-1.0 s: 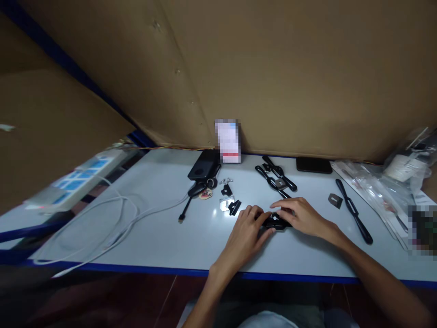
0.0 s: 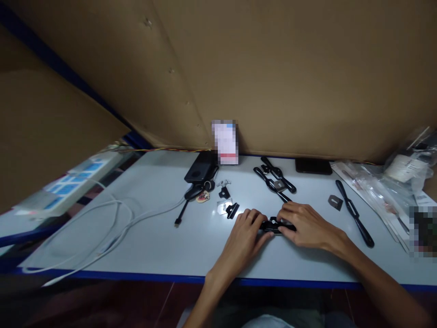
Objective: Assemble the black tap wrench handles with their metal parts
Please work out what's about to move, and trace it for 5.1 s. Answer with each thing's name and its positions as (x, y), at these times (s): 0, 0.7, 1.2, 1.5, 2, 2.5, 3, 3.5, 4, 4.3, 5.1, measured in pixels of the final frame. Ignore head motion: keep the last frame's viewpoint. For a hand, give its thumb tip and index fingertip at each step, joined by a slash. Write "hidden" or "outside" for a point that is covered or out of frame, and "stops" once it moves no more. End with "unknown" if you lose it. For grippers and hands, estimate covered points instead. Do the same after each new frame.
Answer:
right hand: (280, 227)/(277, 224) (275, 217)/(269, 221) (274, 223)/(271, 222) (271, 218)/(276, 224) (275, 222)/(272, 218) (274, 222)/(271, 221) (273, 215)/(270, 219) (274, 210)/(275, 219) (274, 206)/(288, 227) (280, 215)/(283, 223) (280, 216)/(283, 228)

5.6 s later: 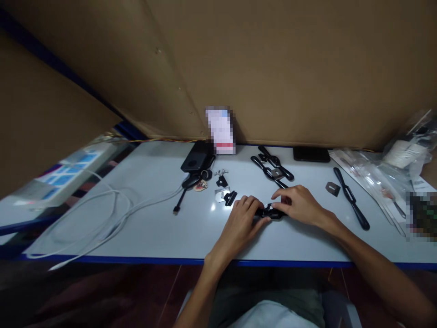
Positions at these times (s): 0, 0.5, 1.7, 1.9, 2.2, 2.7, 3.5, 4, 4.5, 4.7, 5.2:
black two-handled wrench body: (272, 212) (273, 212) (272, 213) (271, 211) (271, 212) (271, 210) (316, 224) (326, 191) stops
black two-handled wrench body: (350, 195) (350, 195) (350, 195) (350, 195) (350, 195) (350, 195) (350, 195) (350, 197) (364, 206) (321, 224) (251, 208)
left hand: (269, 216)/(265, 210) (268, 217)/(267, 209) (267, 217)/(270, 202) (267, 216)/(270, 201) (258, 215)/(268, 201) (261, 212)/(268, 202) (264, 213)/(269, 206) (264, 214)/(268, 209) (264, 215)/(270, 209) (262, 214)/(269, 211) (250, 217)/(246, 197)
right hand: (273, 204)/(272, 203) (278, 193)/(281, 201) (278, 219)/(280, 213) (278, 218)/(280, 214) (282, 206)/(283, 208) (288, 204)/(284, 204) (337, 244)/(329, 238) (361, 210)/(362, 209) (361, 220)/(362, 231) (328, 239)/(334, 249) (274, 217)/(280, 228)

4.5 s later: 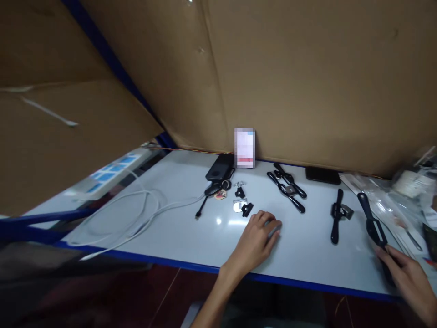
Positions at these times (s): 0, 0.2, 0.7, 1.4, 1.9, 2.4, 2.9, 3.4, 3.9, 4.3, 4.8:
black two-handled wrench body: (376, 232) (334, 246) (266, 222) (261, 223) (271, 226) (271, 228) (274, 229) stops
black clamp cap: (247, 209) (247, 209) (247, 209) (251, 208) (282, 202) (279, 200) (276, 197) stops
shiny slotted metal plate: (238, 207) (238, 207) (238, 207) (238, 207) (238, 207) (240, 201) (279, 206) (282, 208) (283, 212) (278, 219) (277, 226)
left hand: (278, 229)/(284, 225) (278, 228)/(284, 226) (265, 230)/(263, 210) (247, 236)/(262, 219) (252, 232)/(266, 220) (251, 234)/(267, 223) (251, 233)/(270, 223) stops
right hand: (375, 247)/(375, 259) (342, 263)/(347, 276) (289, 233)/(294, 245) (256, 207)/(246, 207) (284, 202)/(279, 196) (246, 203)/(239, 205) (277, 204)/(278, 206) (283, 212)/(276, 199) (282, 209)/(284, 208) (278, 218)/(277, 215) (279, 222)/(279, 225)

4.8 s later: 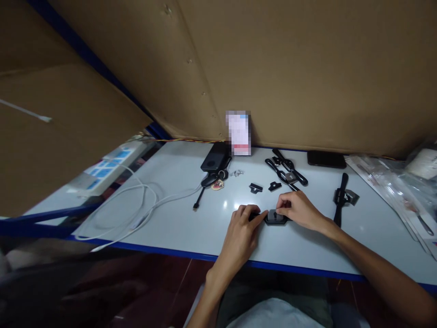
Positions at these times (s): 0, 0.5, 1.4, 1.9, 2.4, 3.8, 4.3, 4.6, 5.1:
black clamp cap: (274, 186) (274, 186) (273, 187) (271, 186) (275, 213) stops
small silver thumb screw: hidden hidden hidden hidden hidden (276, 168) (284, 197) (282, 203) (278, 207)
left hand: (253, 223)/(270, 211) (255, 222)/(270, 211) (256, 218)/(268, 207) (256, 218)/(268, 207) (258, 218)/(268, 209) (258, 220)/(269, 210) (259, 219)/(268, 209) (263, 223)/(274, 210) (266, 222)/(272, 207)
right hand: (278, 210)/(278, 214) (281, 209)/(278, 214) (283, 188)/(279, 190) (278, 187)/(277, 190) (283, 218)/(277, 217) (277, 169)/(277, 170) (285, 194)/(286, 199) (285, 201)/(286, 206) (282, 202)/(282, 208)

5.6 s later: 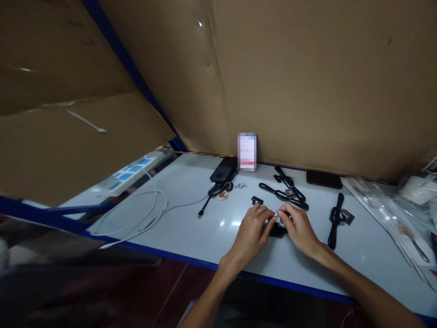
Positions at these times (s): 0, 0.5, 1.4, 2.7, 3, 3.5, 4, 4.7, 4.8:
small silver thumb screw: (277, 215) (278, 223) hidden (276, 227) stops
left hand: (276, 216)/(277, 222) (267, 233)/(272, 217) (269, 235)/(273, 220) (267, 235)/(270, 229) stops
right hand: (279, 211)/(281, 221) (277, 221)/(279, 225) (275, 226)/(269, 230) (275, 232)/(274, 230) (274, 227)/(274, 231) (275, 230)/(277, 230) (281, 219)/(282, 223) (278, 229)/(271, 226) (277, 230)/(272, 227)

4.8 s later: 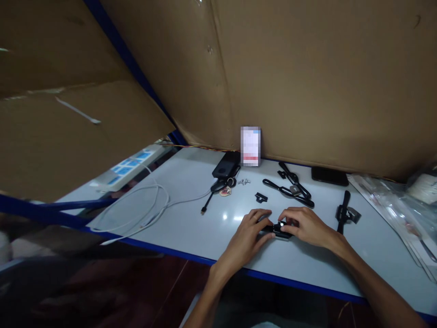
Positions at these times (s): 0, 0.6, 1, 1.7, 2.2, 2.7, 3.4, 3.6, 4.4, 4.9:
right hand: (282, 227)/(277, 224) (277, 225)/(270, 217) (286, 221)/(275, 222) (281, 230)/(281, 223) (286, 220)/(276, 219) (287, 222)/(277, 227) (290, 225)/(274, 228) (284, 221)/(276, 220) (285, 221)/(284, 226) (282, 218)/(278, 224)

